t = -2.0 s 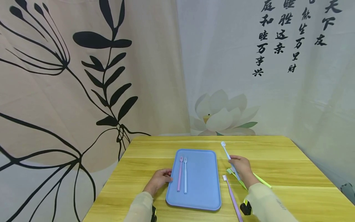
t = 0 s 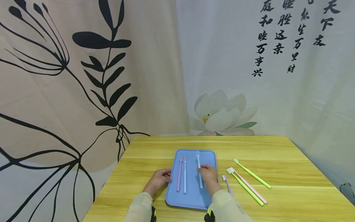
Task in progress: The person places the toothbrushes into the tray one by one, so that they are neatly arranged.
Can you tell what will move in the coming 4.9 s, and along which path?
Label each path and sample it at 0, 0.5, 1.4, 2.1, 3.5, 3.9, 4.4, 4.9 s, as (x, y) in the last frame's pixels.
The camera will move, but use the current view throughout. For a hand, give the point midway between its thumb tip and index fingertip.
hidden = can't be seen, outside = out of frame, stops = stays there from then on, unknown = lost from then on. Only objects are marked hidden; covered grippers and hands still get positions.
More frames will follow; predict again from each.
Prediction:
light blue toothbrush: (200, 170) (195, 172) (190, 175) stops
right hand: (195, 167) (191, 170) (186, 172) (187, 174) (187, 168) (190, 163) (199, 156) (222, 151)

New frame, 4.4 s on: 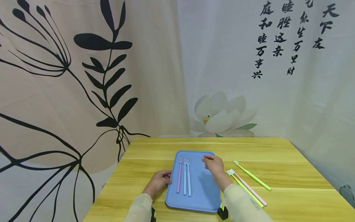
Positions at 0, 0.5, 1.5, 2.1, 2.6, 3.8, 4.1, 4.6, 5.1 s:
lime green toothbrush: (252, 176) (252, 176) (252, 176) (252, 176) (252, 176) (252, 174) (253, 172) (252, 169) (251, 166)
right hand: (199, 157) (222, 152) (249, 164) (249, 170) (248, 172) (247, 172) (247, 170) (246, 168) (247, 165)

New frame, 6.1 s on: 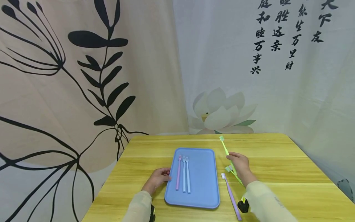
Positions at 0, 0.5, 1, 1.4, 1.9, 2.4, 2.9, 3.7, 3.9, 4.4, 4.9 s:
lime green toothbrush: (229, 155) (220, 158) (211, 159) (205, 163) (199, 170) (196, 173) (194, 174) stops
right hand: (224, 155) (215, 155) (207, 158) (201, 162) (196, 168) (192, 170) (190, 172) stops

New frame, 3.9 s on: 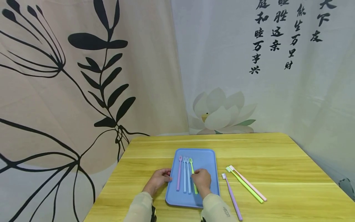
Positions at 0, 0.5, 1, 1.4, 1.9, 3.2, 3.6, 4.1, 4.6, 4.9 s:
right hand: (190, 174) (190, 174) (191, 174) (191, 175) (193, 170) (241, 160) (244, 167) (244, 174) (243, 177) (243, 179)

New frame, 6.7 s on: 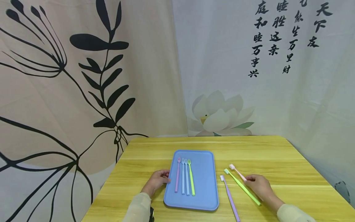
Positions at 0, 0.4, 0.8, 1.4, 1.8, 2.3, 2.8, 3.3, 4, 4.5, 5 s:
pale pink toothbrush: (247, 182) (246, 175) (241, 171) (230, 167) (223, 167) (212, 169) (205, 172) (201, 173) (197, 175) stops
right hand: (241, 180) (241, 175) (236, 168) (226, 165) (218, 165) (208, 167) (201, 169) (197, 171) (192, 173) stops

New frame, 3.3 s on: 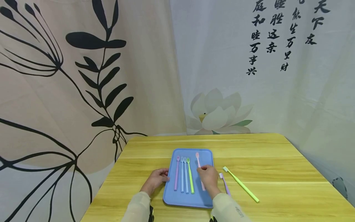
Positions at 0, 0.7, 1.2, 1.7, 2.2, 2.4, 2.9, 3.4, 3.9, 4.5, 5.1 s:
right hand: (196, 169) (191, 171) (191, 172) (190, 173) (190, 172) (191, 172) (191, 167) (196, 162) (217, 159) (233, 170) (236, 182)

